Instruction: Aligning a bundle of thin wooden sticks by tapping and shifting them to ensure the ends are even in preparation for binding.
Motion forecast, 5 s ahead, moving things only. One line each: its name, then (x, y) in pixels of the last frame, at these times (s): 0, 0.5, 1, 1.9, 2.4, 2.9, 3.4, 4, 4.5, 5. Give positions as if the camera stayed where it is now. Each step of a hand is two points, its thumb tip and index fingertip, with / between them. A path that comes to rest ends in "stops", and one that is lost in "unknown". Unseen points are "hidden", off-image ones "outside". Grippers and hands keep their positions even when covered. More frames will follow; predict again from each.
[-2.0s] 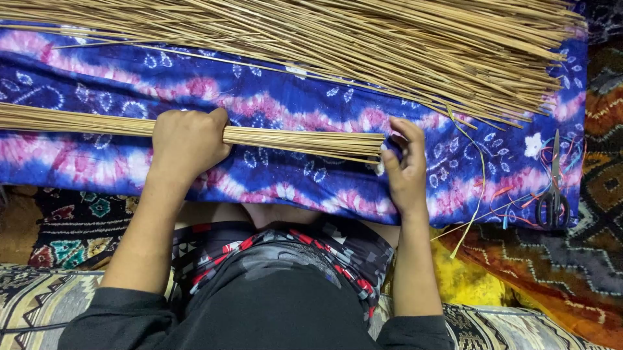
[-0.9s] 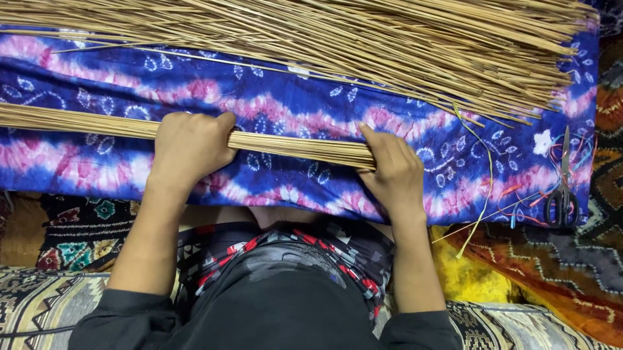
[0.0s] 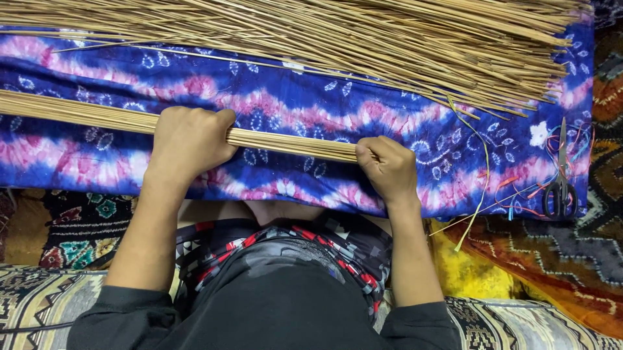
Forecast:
left hand: (223, 135)/(220, 130) (211, 118)/(214, 120) (218, 113)/(214, 125) (221, 121)/(215, 122) (216, 114)/(208, 125) (217, 115)/(207, 126) (214, 116)/(206, 126) (215, 113)/(206, 126) (216, 114)/(207, 128) (224, 115)/(211, 132)
right hand: (354, 147)/(358, 150) (360, 140)/(357, 152) (358, 146)/(352, 143) (356, 158)/(369, 132) (366, 148)/(368, 133) (369, 143)/(372, 136) (375, 145)/(375, 140) (376, 146)/(383, 142) (409, 146)/(393, 125) (449, 121)/(405, 103)

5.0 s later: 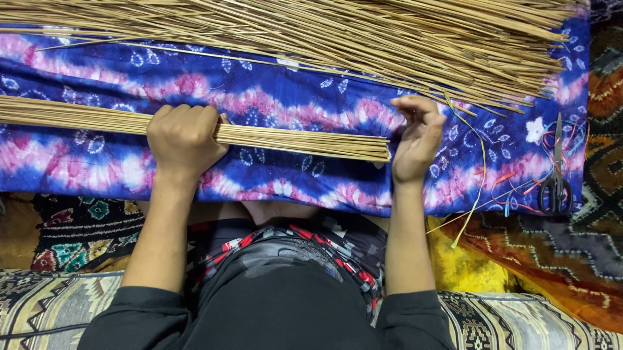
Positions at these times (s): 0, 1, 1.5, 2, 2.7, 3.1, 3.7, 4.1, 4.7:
right hand: (446, 117)/(402, 99) (424, 119)/(369, 124) (420, 115)/(392, 120) (370, 150)/(374, 144) (373, 146)/(377, 145) (377, 144)/(379, 144) (394, 159)/(391, 128) (361, 164)/(384, 129) (355, 166)/(378, 133)

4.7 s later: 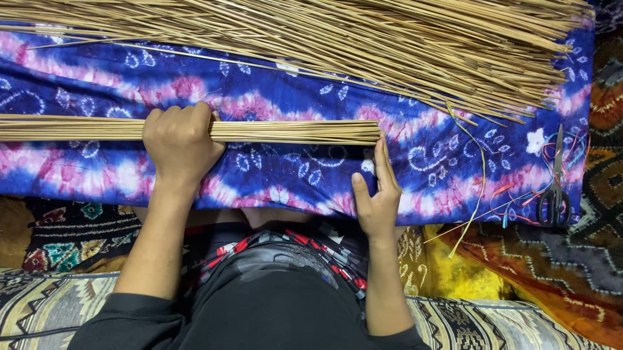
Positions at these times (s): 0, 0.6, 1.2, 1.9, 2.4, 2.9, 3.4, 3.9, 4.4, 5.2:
bundle of thin wooden sticks: (229, 131) (230, 132) (231, 132) (232, 133) (231, 134) (232, 142) stops
left hand: (208, 120)/(203, 128) (210, 123)/(203, 129) (213, 122)/(205, 130) (218, 117)/(204, 130) stops
right hand: (354, 174)/(378, 140) (369, 172)/(386, 140) (374, 168)/(393, 137) (368, 173)/(386, 140) (361, 175)/(384, 141) (406, 168)/(414, 135) (383, 168)/(392, 133) (374, 170)/(388, 136) (371, 170)/(388, 135) (465, 142)/(434, 89)

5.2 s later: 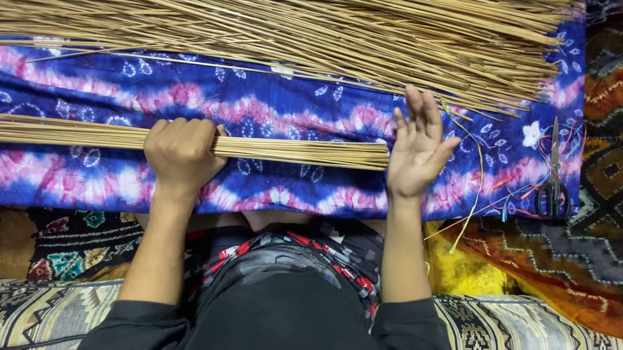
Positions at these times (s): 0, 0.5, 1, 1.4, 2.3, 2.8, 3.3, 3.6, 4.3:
right hand: (460, 139)/(428, 89) (441, 134)/(388, 103) (426, 135)/(367, 122) (423, 136)/(360, 127) (405, 133)/(347, 130) (421, 133)/(363, 124) (412, 134)/(357, 126) (410, 132)/(359, 124) (416, 118)/(381, 112)

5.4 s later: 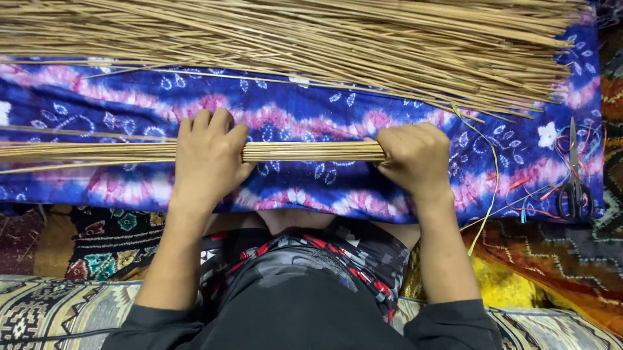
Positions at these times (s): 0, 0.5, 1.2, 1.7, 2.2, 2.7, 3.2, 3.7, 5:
bundle of thin wooden sticks: (257, 152) (255, 153) (255, 162) (259, 158) (274, 162) (282, 158) (273, 161) (264, 148) (246, 146)
left hand: (250, 151)/(239, 139) (233, 154)/(225, 155) (237, 154)/(229, 158) (241, 153)/(238, 156) (259, 156)/(256, 160) (266, 154)/(264, 156) (245, 166)/(239, 144) (237, 143)/(224, 151) (223, 125)/(212, 139)
right hand: (384, 148)/(388, 151) (464, 146)/(409, 106) (452, 146)/(374, 115) (441, 141)/(382, 102) (452, 142)/(395, 105) (342, 177)/(330, 147) (367, 144)/(366, 149) (375, 165)/(390, 129) (362, 175)/(357, 147)

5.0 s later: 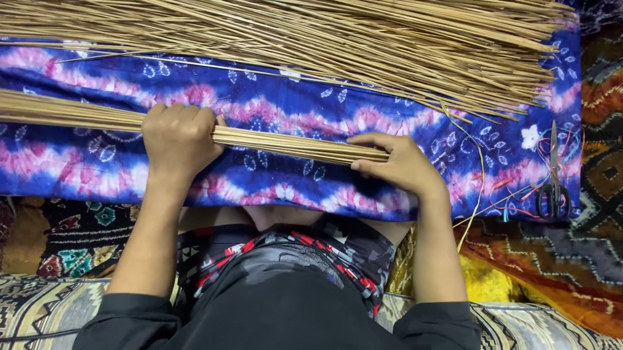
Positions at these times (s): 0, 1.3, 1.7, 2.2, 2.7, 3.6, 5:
left hand: (215, 116)/(203, 130) (226, 132)/(224, 123) (221, 129)/(216, 134) (223, 126)/(218, 130) (223, 123)/(217, 131) (205, 113)/(197, 119) (215, 117)/(203, 122)
right hand: (356, 171)/(351, 143) (371, 140)/(380, 143) (364, 138)/(373, 143) (341, 154)/(360, 125) (434, 114)/(381, 90) (350, 145)/(359, 121) (366, 140)/(385, 97)

